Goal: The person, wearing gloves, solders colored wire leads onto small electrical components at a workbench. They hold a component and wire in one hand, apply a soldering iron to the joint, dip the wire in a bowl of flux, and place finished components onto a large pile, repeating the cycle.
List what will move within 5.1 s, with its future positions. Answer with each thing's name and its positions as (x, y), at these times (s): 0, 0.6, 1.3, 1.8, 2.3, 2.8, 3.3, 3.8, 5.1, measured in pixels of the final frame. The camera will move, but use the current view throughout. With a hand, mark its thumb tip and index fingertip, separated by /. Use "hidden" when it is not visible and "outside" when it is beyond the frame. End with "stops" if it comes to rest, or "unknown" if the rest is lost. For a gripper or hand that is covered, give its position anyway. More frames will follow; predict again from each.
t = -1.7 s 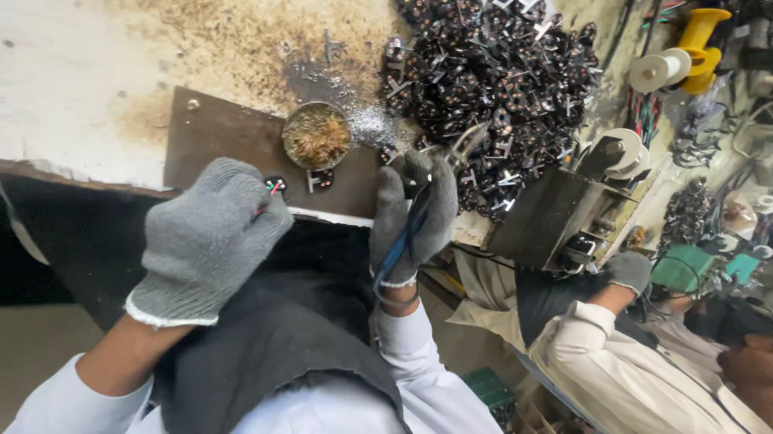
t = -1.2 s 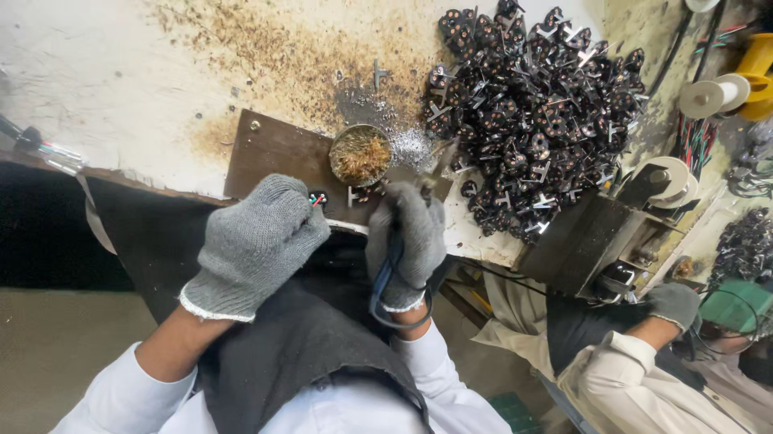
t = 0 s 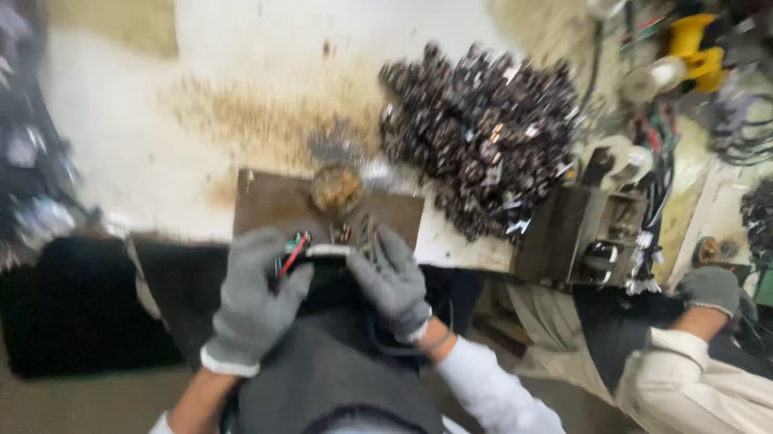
blue-handled soldering iron: (377, 268) (377, 243) (388, 238) (480, 257) (391, 285) (390, 290) (418, 273) (408, 273) (390, 280)
black cable with colored leads: (285, 265) outside outside outside hidden hidden hidden hidden hidden
black cable with colored leads: hidden hidden hidden outside (339, 291) (335, 285) (334, 277) (348, 284) (317, 331)
round black switch component: (300, 240) outside hidden hidden hidden hidden hidden hidden hidden
left hand: (296, 273)/(274, 253) outside outside outside/(6, 4) (346, 303)/(343, 281) (340, 299)/(335, 275) (337, 283)/(333, 270) (347, 295)/(342, 289) (328, 319)/(333, 309)
right hand: (369, 253)/(361, 238) (363, 239)/(365, 226) (377, 226)/(379, 214) (445, 230)/(450, 220) (379, 279)/(401, 258) (364, 288)/(388, 266) (397, 285)/(415, 247) (369, 287)/(400, 242) (356, 305)/(380, 261)

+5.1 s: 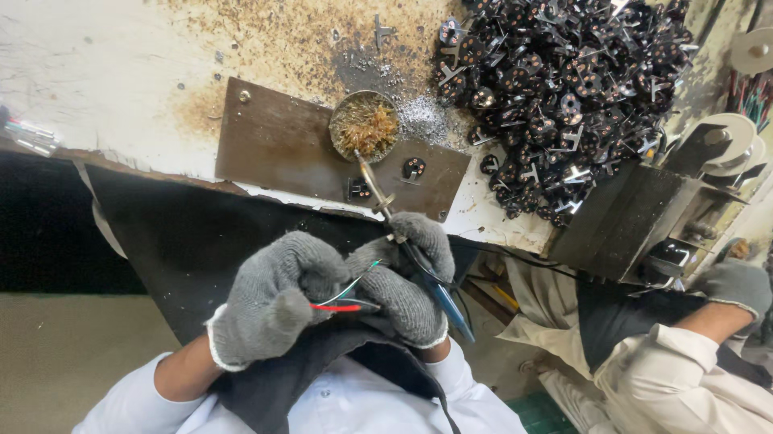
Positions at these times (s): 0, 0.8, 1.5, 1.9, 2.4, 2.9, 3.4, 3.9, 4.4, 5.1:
blue-handled soldering iron: (411, 251) (437, 235) (392, 220) (439, 244) (431, 274) (442, 262) (431, 269) (446, 259) (425, 280) (436, 264)
black cable with colored leads: (321, 305) (340, 261) (310, 205) (305, 222) (340, 210) (343, 206) (329, 220) (340, 210) stops
left hand: (340, 298)/(344, 283) (362, 253)/(358, 236) (336, 184)/(328, 175) (340, 203)/(332, 188) (344, 225)/(338, 204) (346, 221)/(342, 200) (349, 216)/(339, 205) (351, 218)/(338, 207) (349, 225)/(341, 205) (350, 228)/(340, 210)
right hand: (367, 275)/(401, 225) (385, 241)/(434, 207) (370, 212)/(380, 201) (415, 235)/(430, 210) (395, 270)/(399, 253) (407, 263)/(402, 243) (392, 265)/(392, 244) (409, 241)/(414, 228) (378, 273)/(387, 249) (398, 271)/(402, 246)

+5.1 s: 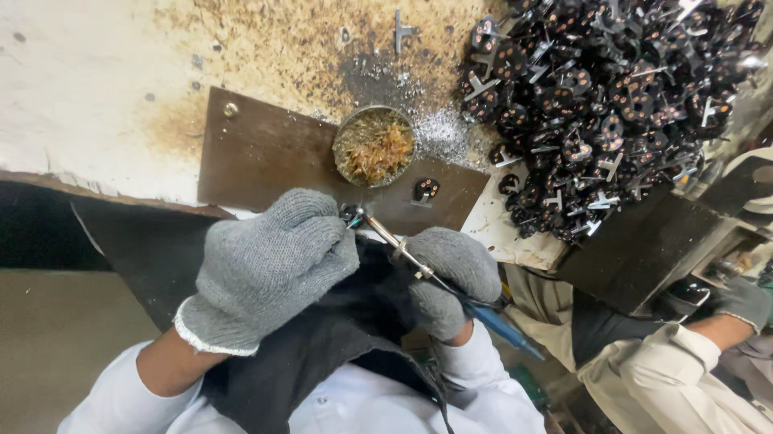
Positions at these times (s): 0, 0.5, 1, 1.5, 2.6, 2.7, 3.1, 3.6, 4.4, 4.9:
blue-handled soldering iron: (442, 283) (441, 282) (454, 257) (489, 251) (436, 290) (439, 285) (483, 259) (397, 262) (448, 282) (431, 272)
black cable with colored leads: (345, 227) (346, 224) (343, 219) (329, 233) (349, 221) (349, 220) (346, 222) (248, 239) (343, 251) (352, 261)
round black switch component: (351, 215) (351, 215) (353, 213) (356, 212) (354, 210) (354, 209) (355, 210) (287, 200) (366, 223) (367, 231)
round black switch component: (425, 189) (425, 189) (425, 189) (425, 189) (425, 189) (425, 189) (425, 189) (364, 215) (453, 180) (453, 180)
left hand: (352, 248)/(341, 228) (353, 243)/(341, 226) (351, 231)/(339, 223) (350, 233)/(335, 225) (353, 252)/(345, 224) (353, 249)/(345, 224) (354, 239)/(342, 224) (295, 217)/(278, 209) (347, 287)/(354, 260) (358, 283)/(358, 258)
right hand: (400, 289)/(406, 260) (392, 278)/(396, 250) (412, 249)/(404, 232) (478, 256)/(493, 234) (395, 260)/(420, 227) (415, 252)/(444, 219) (464, 245)/(501, 214) (385, 224)/(391, 209) (410, 255)/(428, 252) (378, 276)/(436, 243)

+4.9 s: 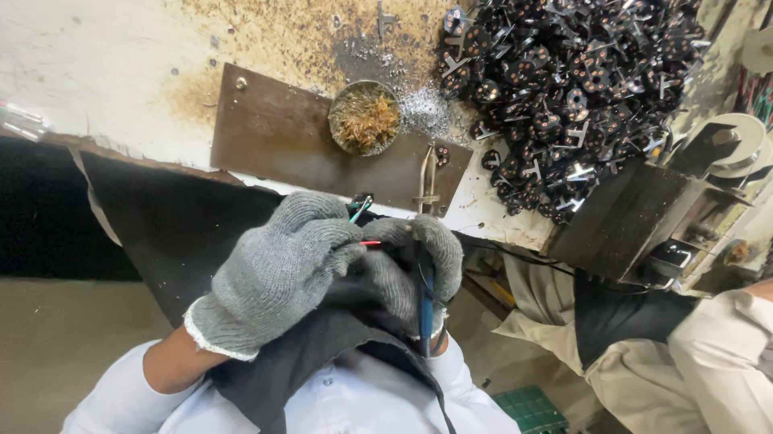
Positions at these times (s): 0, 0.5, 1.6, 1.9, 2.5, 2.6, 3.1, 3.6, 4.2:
blue-handled soldering iron: (425, 251) (424, 250) (386, 233) (389, 231) (391, 229) (427, 255) (431, 264) (405, 266) (414, 273)
black cable with colored leads: (350, 237) (352, 241) (314, 227) (336, 191) (338, 198) stops
round black switch component: (362, 201) (361, 200) (364, 214) (351, 192) stops
left hand: (355, 254)/(354, 228) (354, 263)/(354, 237) (344, 209)/(336, 195) (337, 200)/(328, 189) (346, 209)/(333, 200) (346, 206)/(330, 203) (352, 208)/(333, 204) (350, 202)/(332, 203) (353, 208)/(335, 201)
right hand: (376, 259)/(428, 221) (375, 249)/(396, 227) (370, 221)/(372, 208) (358, 216)/(371, 212) (368, 214)/(384, 197) (398, 237)/(410, 214) (387, 279)/(391, 244) (389, 243)/(391, 221) (383, 259)/(380, 243)

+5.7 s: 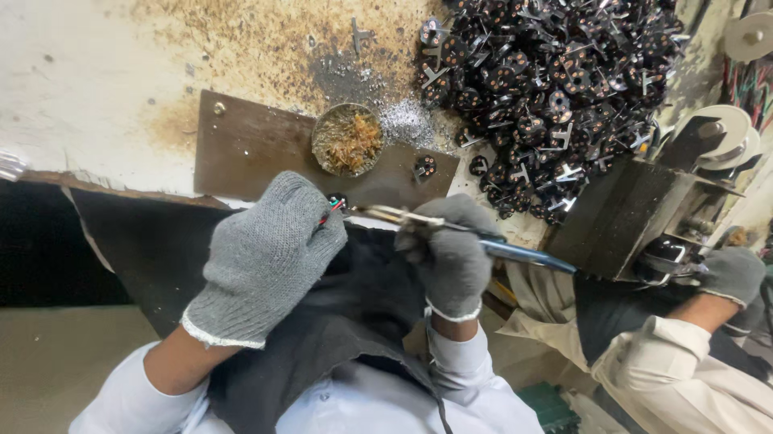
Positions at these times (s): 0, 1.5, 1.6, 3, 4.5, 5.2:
blue-handled soldering iron: (459, 231) (398, 227) (422, 233) (403, 244) (428, 220) (460, 202)
black cable with colored leads: (326, 218) (283, 203) (293, 207) (289, 209) outside outside
round black switch component: (337, 203) (297, 185) (307, 189) (309, 188) outside outside
round black switch component: (424, 165) (366, 199) (351, 189) stops
round black switch component: hidden hidden hidden (399, 198) (403, 169) (403, 169)
left hand: (339, 221)/(321, 215) (294, 202)/(272, 202) (306, 206)/(285, 206) (300, 209)/(285, 206) unknown
right hand: (445, 229)/(426, 219) (372, 203)/(411, 179) (389, 204)/(451, 177) (386, 217)/(395, 208) (412, 187)/(447, 157) (439, 175)/(460, 148)

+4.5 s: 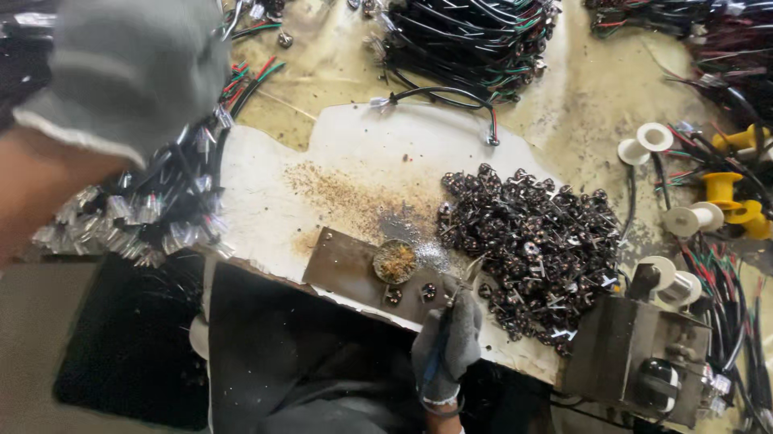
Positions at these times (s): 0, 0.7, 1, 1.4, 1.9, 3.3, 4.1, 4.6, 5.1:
blue-handled soldering iron: (446, 328) (476, 328) (465, 326) (452, 331) (442, 331) (452, 339) (490, 389) (485, 378) (462, 380)
black cable with colored leads: (441, 90) (441, 90) (441, 90) (441, 90) (456, 72) (442, 99) (442, 99) hidden hidden
black cable with colored leads: hidden hidden hidden hidden hidden (195, 63) (369, 359) (389, 352) (383, 359)
round black switch component: (493, 141) (493, 141) (493, 141) (493, 141) (498, 117) hidden hidden hidden hidden
left hand: (216, 58)/(203, 43) (239, 24)/(233, 22) (242, 73)/(231, 64) (323, 91)/(311, 88) (457, 73)/(453, 67) outside (376, 372)/(380, 363) (392, 362)/(391, 357) (386, 354)/(388, 352)
right hand: (435, 303)/(457, 283) (458, 305)/(472, 287) (449, 306)/(462, 289) (435, 305)/(451, 289) (428, 310)/(443, 295) (442, 319)/(455, 297) (440, 358)/(463, 336) (449, 352)/(480, 328) (406, 380)/(424, 348)

